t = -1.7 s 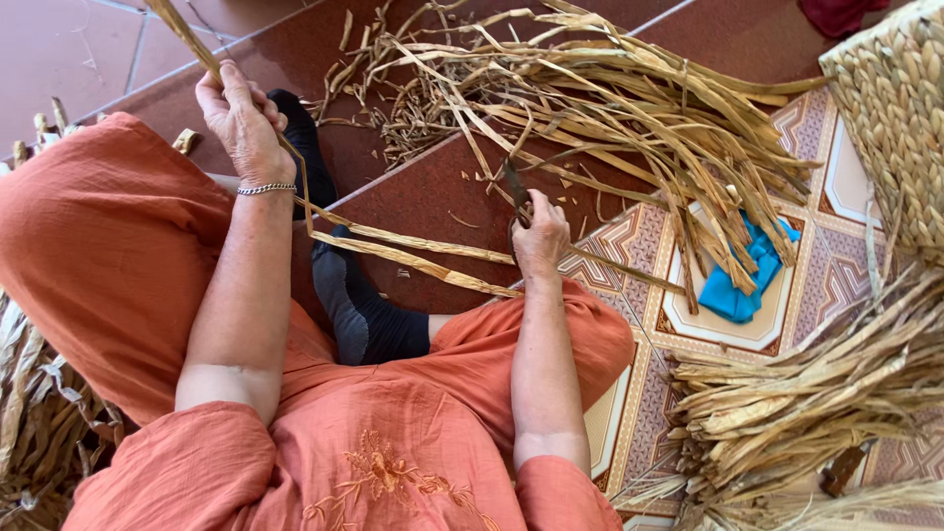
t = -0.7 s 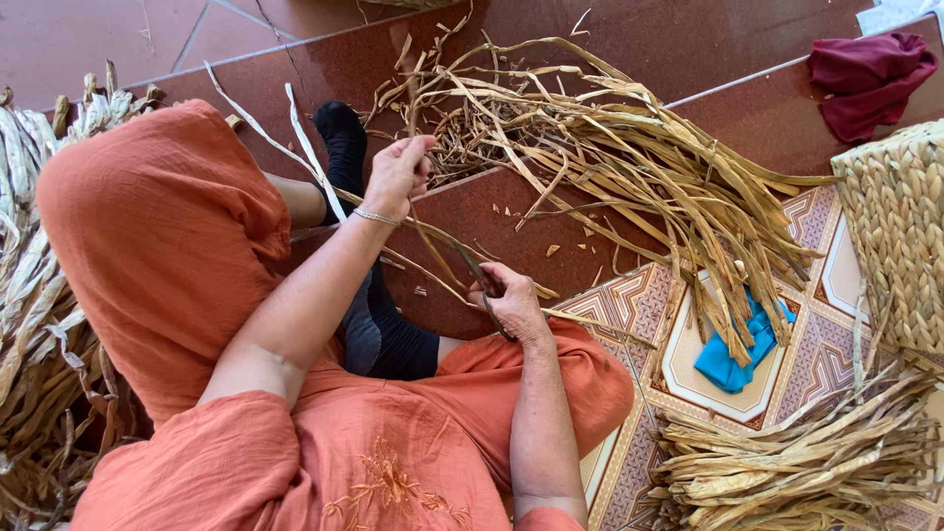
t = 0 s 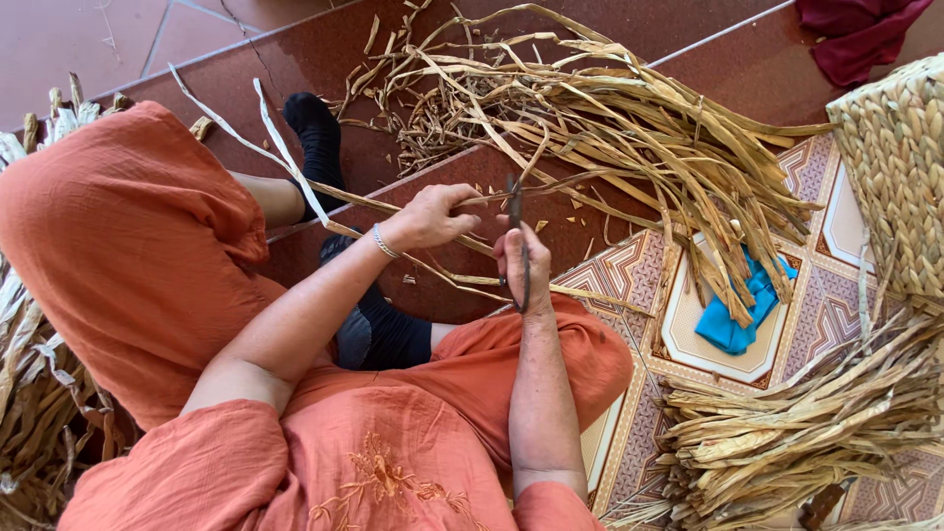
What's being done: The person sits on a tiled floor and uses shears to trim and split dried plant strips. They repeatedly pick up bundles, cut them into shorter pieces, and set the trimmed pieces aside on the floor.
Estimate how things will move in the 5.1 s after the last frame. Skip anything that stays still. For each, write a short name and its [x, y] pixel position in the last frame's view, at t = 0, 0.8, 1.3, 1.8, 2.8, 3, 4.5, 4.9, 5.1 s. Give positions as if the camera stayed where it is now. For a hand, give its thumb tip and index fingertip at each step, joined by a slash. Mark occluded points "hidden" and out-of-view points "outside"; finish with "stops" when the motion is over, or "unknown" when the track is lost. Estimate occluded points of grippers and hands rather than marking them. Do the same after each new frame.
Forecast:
black metal shears: [516, 233] [518, 234] [534, 231] [642, 266] [562, 186] [552, 186] [525, 222] [572, 227] [632, 246]
narrow tan dried strip: [469, 279] [469, 279] [469, 279] [469, 279] [425, 187] [409, 175] stops
long wide tan dried strip: hidden hidden hidden hidden hidden [618, 221] [441, 261] [440, 233] [455, 182]
left hand: [478, 219]/[480, 206] [476, 201]/[485, 199] [467, 184]/[474, 195] [268, 77]/[172, 25] [363, 169]/[346, 145] [356, 140]/[344, 118] [473, 216]/[477, 218] [414, 142]/[416, 137] [261, 66]/[253, 50]
right hand: [514, 230]/[502, 218] [528, 229]/[504, 215] [542, 226]/[515, 225] [685, 274]/[638, 241] [559, 202]/[574, 175] [552, 205]/[561, 180] [528, 217]/[507, 216] [572, 215]/[555, 219] [618, 227]/[619, 237]

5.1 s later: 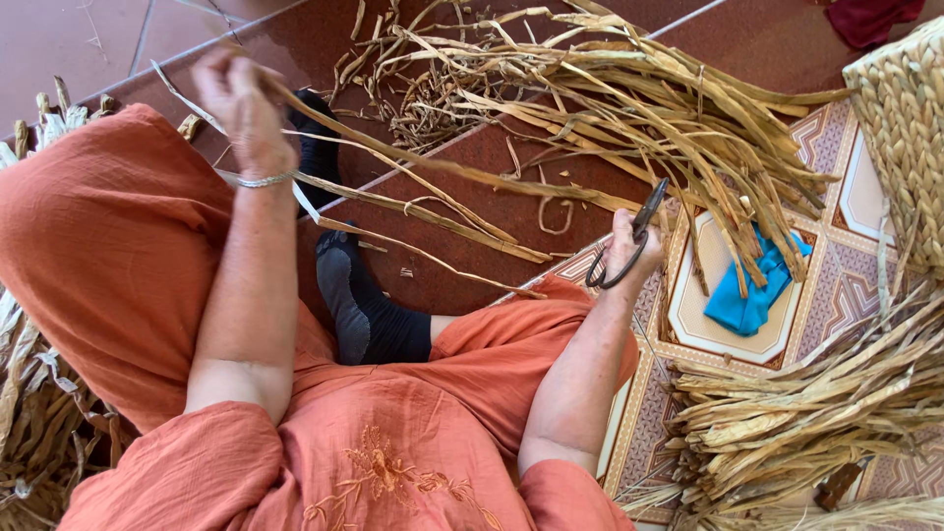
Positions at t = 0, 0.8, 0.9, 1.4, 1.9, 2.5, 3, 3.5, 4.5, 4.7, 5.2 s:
black metal shears: [636, 229] [642, 241] [641, 239] [571, 218] [572, 210] [532, 207] [527, 214] [530, 210] [656, 245] [642, 236] [636, 230]
narrow tan dried strip: [420, 181] [420, 181] [420, 181] [420, 181] [420, 181] [420, 181] [420, 181] [420, 181] [407, 209] [460, 196] [460, 196]
long wide tan dried strip: [450, 170] [464, 185] [471, 177] [463, 180] [478, 214] [455, 212] [451, 215] [450, 215] [430, 257] stops
left hand: [242, 58]/[232, 43] [504, 192]/[505, 181] [493, 179]/[490, 176] [446, 178]/[452, 177] [472, 196]/[483, 165] [519, 160]/[521, 160] [524, 172]/[521, 175] [520, 181]/[516, 189] [455, 265]/[459, 256] [486, 246]/[471, 238] [524, 170]/[525, 158]
right hand: [620, 209]/[622, 219] [656, 215]/[628, 222] [661, 219]/[626, 220] [577, 191]/[556, 197] [548, 194]/[560, 192] [530, 202]/[517, 188] [523, 206]/[518, 197] [526, 208]/[515, 205] [675, 224]/[644, 227] [641, 211]/[628, 225] [626, 208]/[620, 214]

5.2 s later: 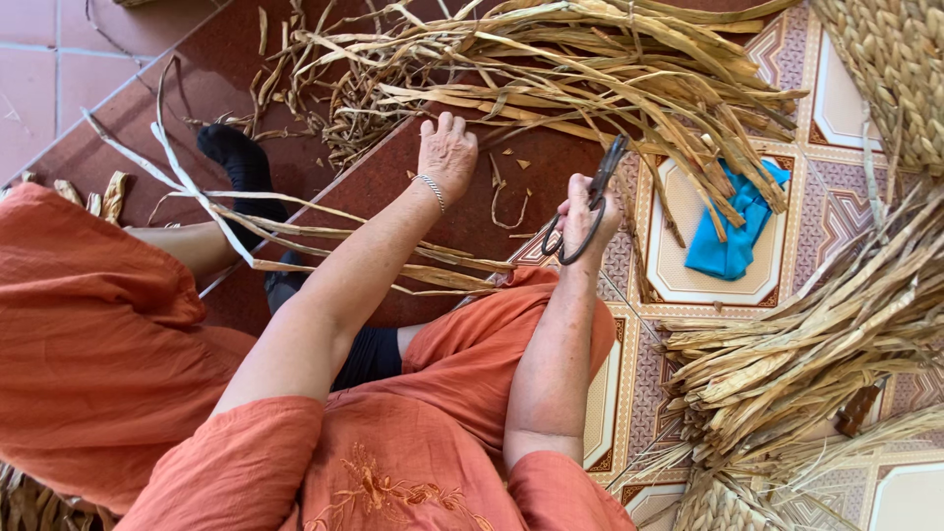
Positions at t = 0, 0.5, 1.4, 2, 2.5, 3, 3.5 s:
black metal shears: [593, 196] [518, 205] [470, 217] [499, 207] [490, 207] [471, 219] [476, 215]
thin brown dried strip: [553, 125] [534, 156] [547, 153] stops
left hand: [470, 155]/[467, 143] [412, 172]/[408, 168] [373, 165]/[373, 162] [399, 144]/[412, 125] [428, 158]/[435, 145] [424, 177]/[423, 158] [385, 152]/[393, 150]
right hand: [578, 175]/[575, 182] [518, 194]/[498, 206] [464, 195]/[456, 227] [496, 185]/[483, 211] [487, 187]/[472, 209] [474, 196]/[457, 224] [481, 187]/[461, 223]

